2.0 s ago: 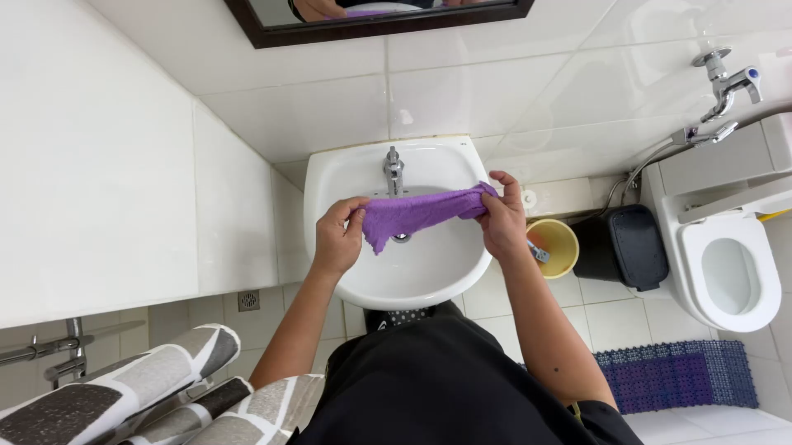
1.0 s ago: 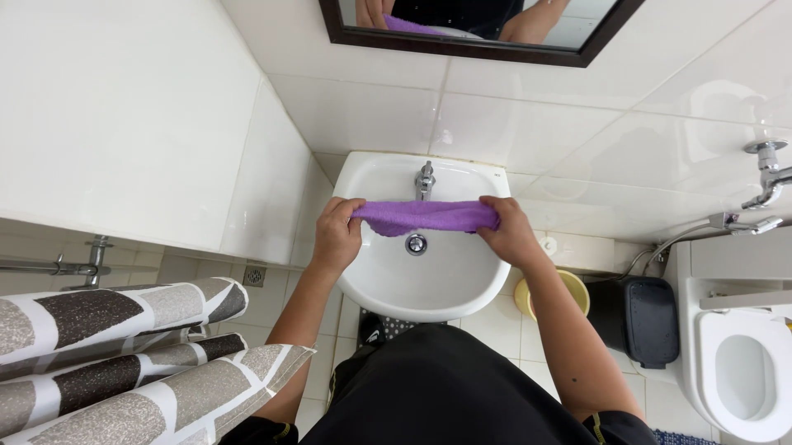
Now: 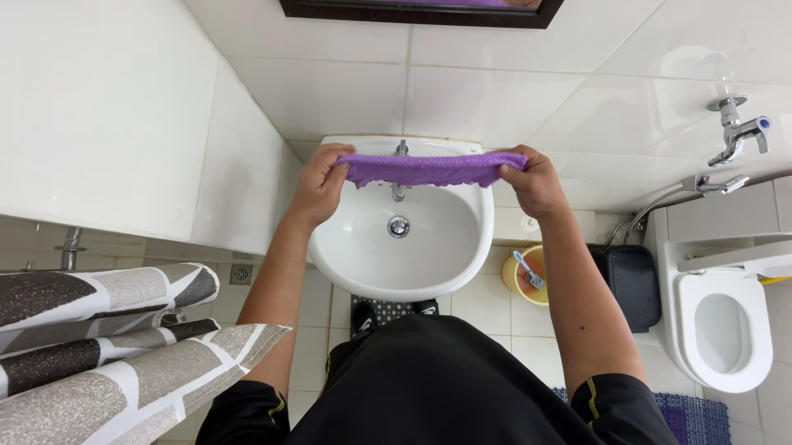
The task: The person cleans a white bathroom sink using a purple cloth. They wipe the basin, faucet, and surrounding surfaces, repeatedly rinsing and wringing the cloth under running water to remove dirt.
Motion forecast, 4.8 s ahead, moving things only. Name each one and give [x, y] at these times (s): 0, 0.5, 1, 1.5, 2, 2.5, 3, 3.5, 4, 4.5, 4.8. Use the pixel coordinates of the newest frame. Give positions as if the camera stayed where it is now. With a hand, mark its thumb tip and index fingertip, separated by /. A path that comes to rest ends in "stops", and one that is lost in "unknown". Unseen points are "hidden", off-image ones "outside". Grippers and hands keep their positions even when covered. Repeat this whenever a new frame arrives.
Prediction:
purple cloth: [428, 169] [419, 161] [407, 173] [404, 176] [403, 178] [408, 166] [420, 172] [428, 184] [431, 186] [448, 173] [476, 171]
left hand: [344, 163]/[353, 155] [329, 140]/[335, 139] [315, 135]/[323, 135] [312, 130]/[320, 128] [314, 132]/[322, 131] [303, 134]/[310, 132] [325, 136]/[334, 139] [345, 155]/[350, 152] [407, 181]/[415, 179] [355, 154]/[363, 154] [390, 203]/[404, 169]
right hand: [497, 171]/[494, 163] [507, 160]/[503, 154] [508, 174]/[504, 167] [504, 194]/[494, 184] [498, 196]/[490, 185] [526, 164]/[522, 158] [541, 178]/[527, 166] [493, 171]/[488, 177] [446, 192]/[445, 200] [548, 156]/[535, 159] [553, 113]/[544, 118]

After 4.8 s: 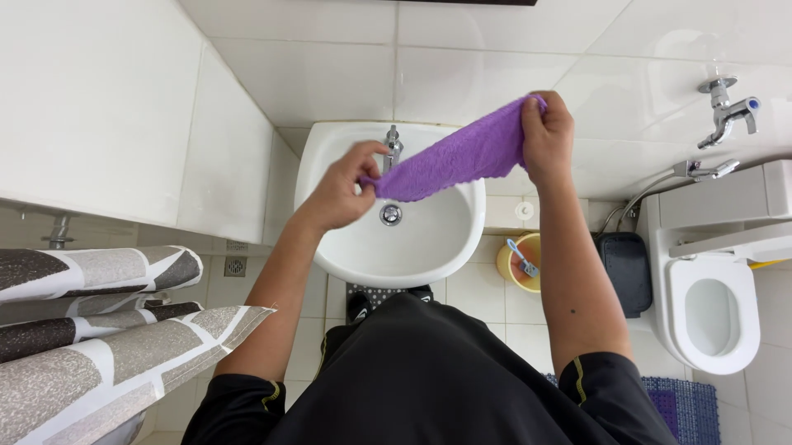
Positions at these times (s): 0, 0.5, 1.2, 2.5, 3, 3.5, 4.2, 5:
purple cloth: [460, 156] [432, 160] [455, 194] [356, 223] [355, 239] [433, 214] [436, 227] [422, 241]
left hand: [374, 188]/[388, 153] [405, 228]/[409, 154] [458, 188]/[461, 167] [349, 227]/[335, 209] [349, 221]/[334, 204] [348, 219]/[334, 203] [351, 217]/[336, 202] [407, 132]/[402, 145]
right hand: [537, 97]/[528, 102] [476, 134]/[474, 134] [438, 215]/[456, 178] [339, 257]/[338, 234] [354, 251]/[353, 244] [417, 237]/[417, 226] [409, 248]/[410, 239] [399, 255]/[411, 248]

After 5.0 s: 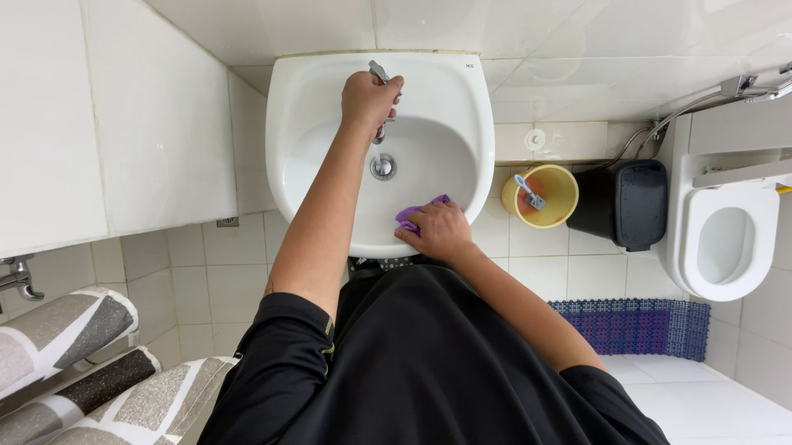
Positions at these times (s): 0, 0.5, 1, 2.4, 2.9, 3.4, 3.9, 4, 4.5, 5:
purple cloth: [423, 214] [420, 213] [408, 190] [381, 167] [379, 161] [421, 159] [421, 132] [420, 124] [433, 131] [445, 137]
left hand: [399, 79]/[395, 97] [382, 77]/[377, 85] [388, 144]/[387, 142] [366, 127]/[364, 137] [395, 143]/[384, 150] [434, 140]/[433, 139] [432, 113]/[418, 127] [431, 112]/[415, 125] [424, 107]/[404, 122] [381, 131]/[372, 108]
right hand: [398, 233]/[410, 222] [394, 234]/[404, 220] [400, 176]/[400, 172] [385, 174]/[383, 150] [370, 184]/[380, 149] [405, 156]/[398, 152] [395, 142]/[400, 124] [396, 137]/[399, 122] [390, 133]/[398, 120] [468, 118]/[454, 128]

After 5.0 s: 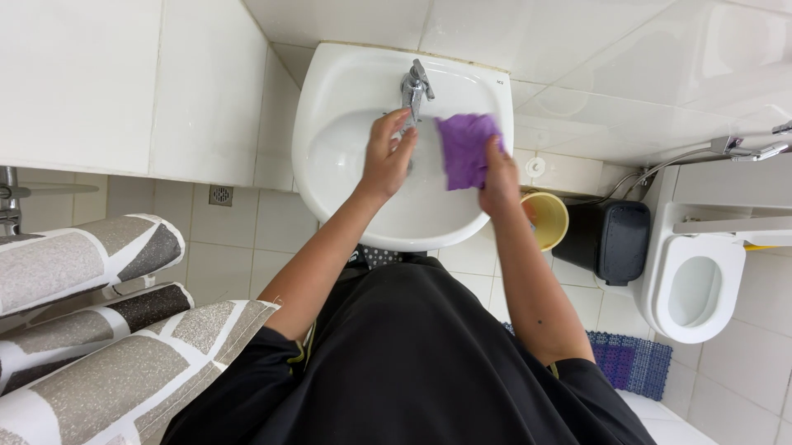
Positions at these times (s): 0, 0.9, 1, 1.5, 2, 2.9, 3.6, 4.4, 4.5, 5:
purple cloth: [468, 151] [381, 229] [407, 227] [398, 228] [388, 230] [453, 216] [487, 175] [462, 91] [455, 94] [462, 94]
left hand: [415, 132]/[409, 110] [344, 181]/[325, 155] [343, 179]/[323, 155] [346, 185]/[322, 155] [347, 182]/[323, 152] [365, 194]/[351, 166] [364, 189]/[352, 171] [365, 185]/[344, 167] [366, 186]/[345, 168] [365, 188]/[349, 171]
right hand: [494, 136]/[477, 144] [383, 237]/[365, 225] [390, 239]/[378, 229] [393, 235]/[395, 225] [379, 236]/[389, 233] [429, 231]/[435, 222] [465, 193]/[468, 184] [427, 112]/[442, 73] [422, 117]/[433, 79] [433, 110]/[444, 75]

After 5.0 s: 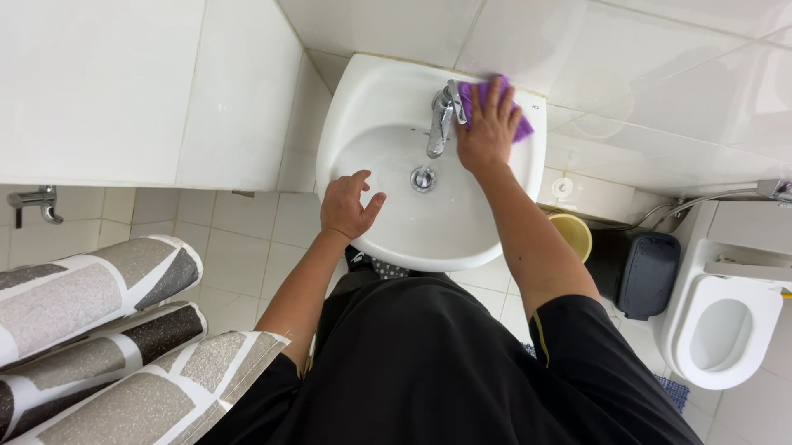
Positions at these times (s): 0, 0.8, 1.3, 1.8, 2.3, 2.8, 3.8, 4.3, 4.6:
purple cloth: [494, 108] [532, 120] [530, 120] [470, 233] [363, 172] [440, 164] [378, 187] [459, 169] [372, 163]
left hand: [384, 194]/[370, 176] [385, 193]/[371, 176] [386, 192]/[372, 176] [385, 190]/[372, 172] [376, 196]/[352, 160] stops
right hand: [461, 121]/[477, 86] [505, 135]/[532, 108] [506, 137]/[528, 107] [447, 242]/[453, 237] [343, 205]/[344, 171] [436, 171]/[438, 156] [360, 203]/[363, 184] [457, 175]/[455, 165] [368, 172]/[374, 168]

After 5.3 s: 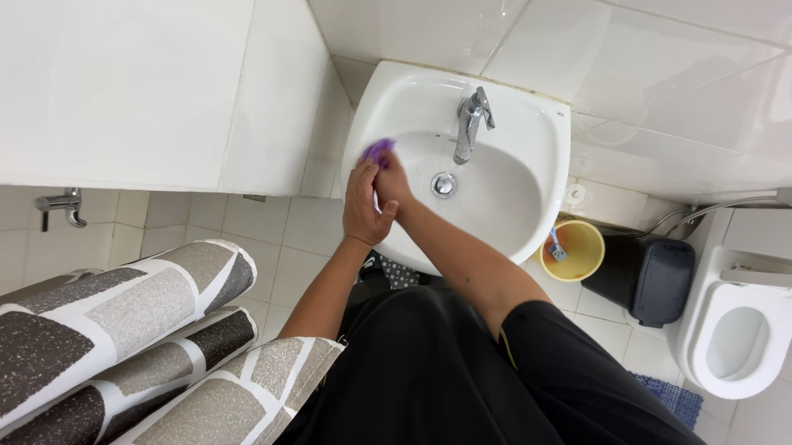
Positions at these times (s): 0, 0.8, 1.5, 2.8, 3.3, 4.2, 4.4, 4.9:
purple cloth: [377, 153] [481, 231] [504, 173] [408, 230] [418, 240] [375, 122] [406, 85] [434, 84]
right hand: [372, 160]/[368, 153] [480, 244]/[476, 239] [486, 188]/[479, 172] [393, 231]/[386, 214] [418, 248]/[416, 234] [371, 143]/[358, 130] [400, 99]/[391, 78] [428, 110]/[425, 83]

